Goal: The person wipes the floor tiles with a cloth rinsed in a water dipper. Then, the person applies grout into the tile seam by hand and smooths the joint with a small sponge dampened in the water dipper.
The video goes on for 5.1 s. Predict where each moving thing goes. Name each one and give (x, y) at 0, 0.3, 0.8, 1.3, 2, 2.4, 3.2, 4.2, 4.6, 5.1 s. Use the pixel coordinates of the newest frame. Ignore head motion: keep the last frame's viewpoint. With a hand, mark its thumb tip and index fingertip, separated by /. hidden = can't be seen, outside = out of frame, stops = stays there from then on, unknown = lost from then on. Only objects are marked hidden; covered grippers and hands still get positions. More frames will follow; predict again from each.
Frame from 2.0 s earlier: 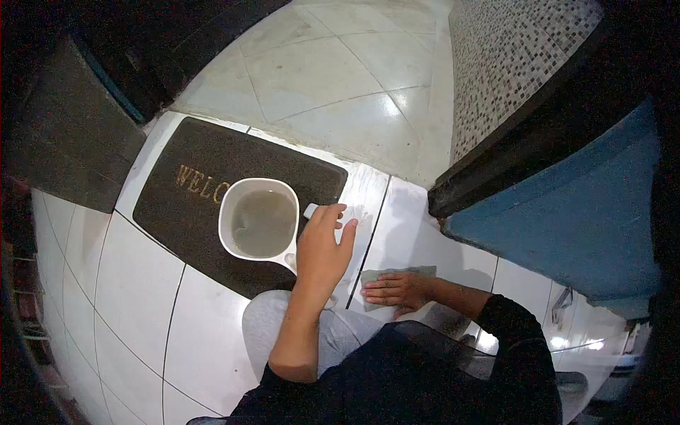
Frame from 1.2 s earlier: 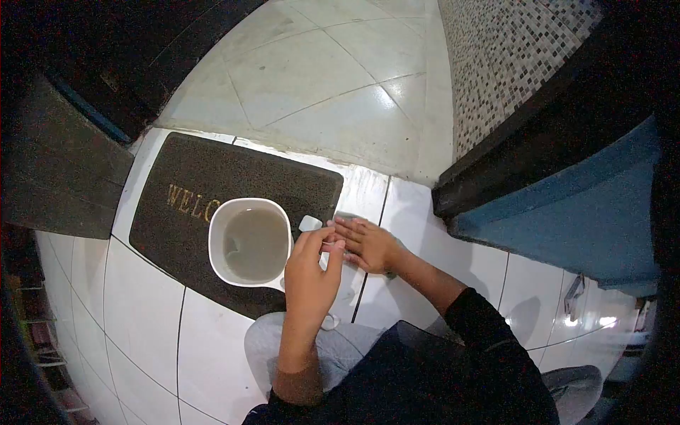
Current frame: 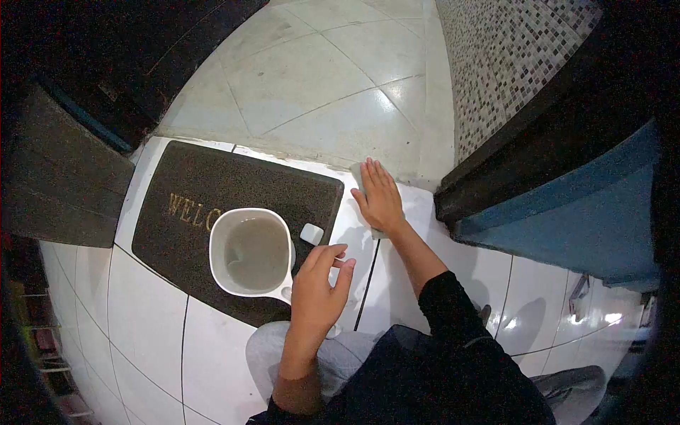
gray-green cloth: (365, 197) (375, 195) (401, 207) (413, 243) (225, 250) (246, 248) (251, 246) (302, 251) (334, 254) (403, 284)
left hand: (349, 263)/(344, 249) (344, 262)/(338, 250) (344, 264)/(338, 250) (332, 253)/(325, 239) (199, 250)/(196, 238) (205, 245)/(202, 235) (212, 243)/(211, 234) (198, 244)/(197, 233) (314, 243)/(314, 228) (402, 287)/(395, 272)
right hand: (354, 190)/(367, 164) (361, 190)/(375, 164) (392, 195)/(408, 172) (416, 219)/(419, 200) (229, 259)/(223, 237) (252, 261)/(242, 244) (246, 251)/(246, 245) (233, 270)/(243, 265) (346, 228)/(333, 232) (400, 275)/(409, 264)

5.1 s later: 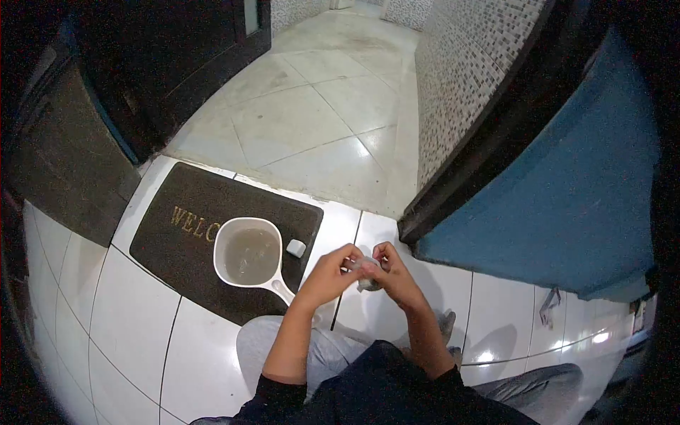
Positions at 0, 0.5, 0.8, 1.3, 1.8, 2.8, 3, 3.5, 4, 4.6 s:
gray-green cloth: (368, 271) (373, 264) (387, 258) (402, 295) (367, 299) (348, 235) (345, 273) (349, 215) (382, 243) (382, 245)
left hand: (367, 271)/(361, 261) (365, 253)/(365, 243) (363, 267)/(362, 259) (337, 259)/(330, 251) (334, 256)/(327, 248) (320, 241)/(318, 236) (324, 241)/(322, 237) (342, 252)/(340, 248) (337, 250)/(334, 248) (343, 255)/(340, 251)
right hand: (365, 262)/(373, 259) (394, 261)/(396, 253) (416, 237)/(419, 232) (413, 289)/(411, 282) (373, 301)/(372, 283) (335, 257)/(329, 234) (332, 297)/(325, 273) (333, 220)/(338, 201) (371, 245)/(386, 228) (369, 253)/(378, 233)

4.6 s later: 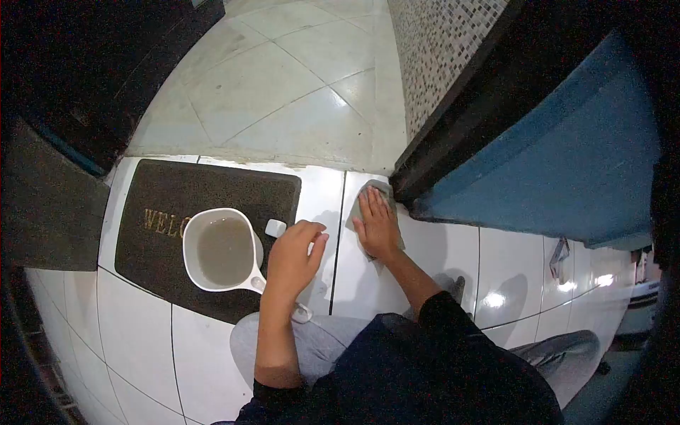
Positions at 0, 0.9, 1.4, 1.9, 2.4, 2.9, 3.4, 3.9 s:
gray-green cloth: (373, 212) (455, 242) (442, 243) (416, 256) (333, 234) (360, 198) (433, 277) (440, 286)
left hand: (325, 237)/(321, 232) (319, 241)/(316, 236) (325, 242)/(322, 238) (326, 239)/(323, 235) (308, 230)/(307, 226) (295, 221)/(295, 215) (266, 239)/(266, 227) (239, 268)/(231, 255)
right hand: (359, 221)/(367, 196) (446, 239)/(461, 227) (432, 242)/(448, 226) (401, 283)/(398, 256) (320, 260)/(309, 236) (346, 206)/(355, 185) (445, 262)/(445, 256) (348, 296)/(344, 282)

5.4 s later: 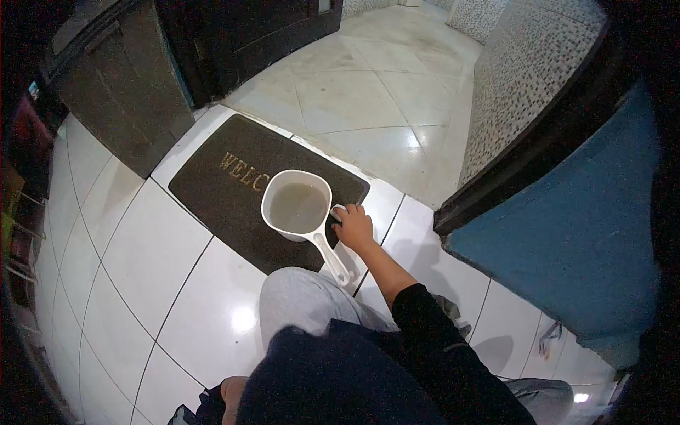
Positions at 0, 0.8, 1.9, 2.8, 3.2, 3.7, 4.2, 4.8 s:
small white sponge: (337, 211) hidden (416, 218) (392, 214) (391, 213) (392, 213) (397, 196) (385, 219)
left hand: (286, 374)/(297, 356) (318, 381)/(335, 377) (408, 278)/(401, 273) (397, 258)/(390, 254) (394, 256)/(388, 251) (392, 258)/(386, 252) (388, 258)/(379, 256) (386, 254)/(377, 255)
right hand: (336, 228)/(337, 211) (309, 220)/(307, 213) (403, 219)/(413, 206) (387, 218)/(394, 208) (389, 218)/(392, 206) (391, 216)/(393, 206) (396, 202)/(400, 195) (383, 223)/(384, 211)

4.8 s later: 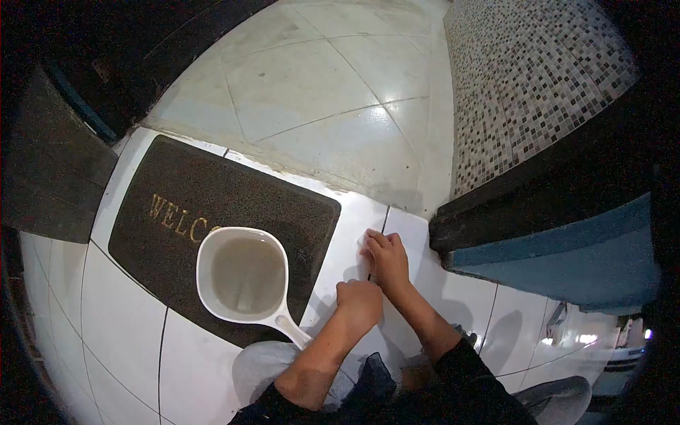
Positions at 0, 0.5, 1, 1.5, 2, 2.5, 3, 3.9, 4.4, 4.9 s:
small white sponge: (368, 246) (364, 232) (357, 205) (353, 205) (353, 229) (352, 226) (352, 208) (360, 201) (369, 207) (372, 234)
right hand: (365, 253)/(365, 238) (362, 242)/(364, 226) (355, 214)/(361, 203) (352, 212)/(353, 203) (352, 236)/(352, 225) (349, 232)/(348, 219) (353, 214)/(355, 204) (360, 207)/(362, 197) (369, 212)/(370, 201) (369, 239)/(373, 229)

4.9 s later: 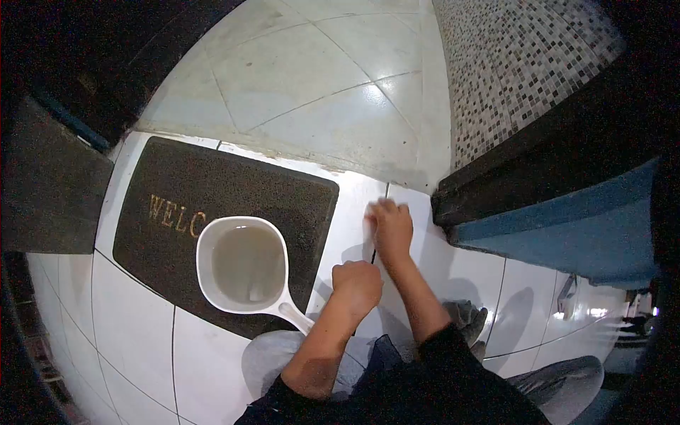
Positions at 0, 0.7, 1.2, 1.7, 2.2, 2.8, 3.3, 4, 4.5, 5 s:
small white sponge: (373, 212) (379, 188) (380, 196) (376, 224) (372, 220) (372, 187) (361, 196) (361, 215) (356, 208) (341, 229)
left hand: (382, 283)/(365, 282) (374, 286)/(362, 285) (369, 285)/(363, 286) (371, 287)/(365, 287) (371, 285)/(364, 285) (365, 286)/(362, 288) (367, 288)/(365, 287) (369, 284)/(366, 286) (367, 289)/(363, 291) (408, 305)/(393, 308)
right hand: (370, 217)/(373, 207) (376, 194)/(382, 188) (376, 203)/(380, 193) (371, 228)/(375, 216) (369, 226)/(371, 214) (369, 196)/(371, 186) (359, 203)/(359, 191) (362, 226)/(357, 214) (356, 215)/(351, 202) (340, 240)/(336, 228)

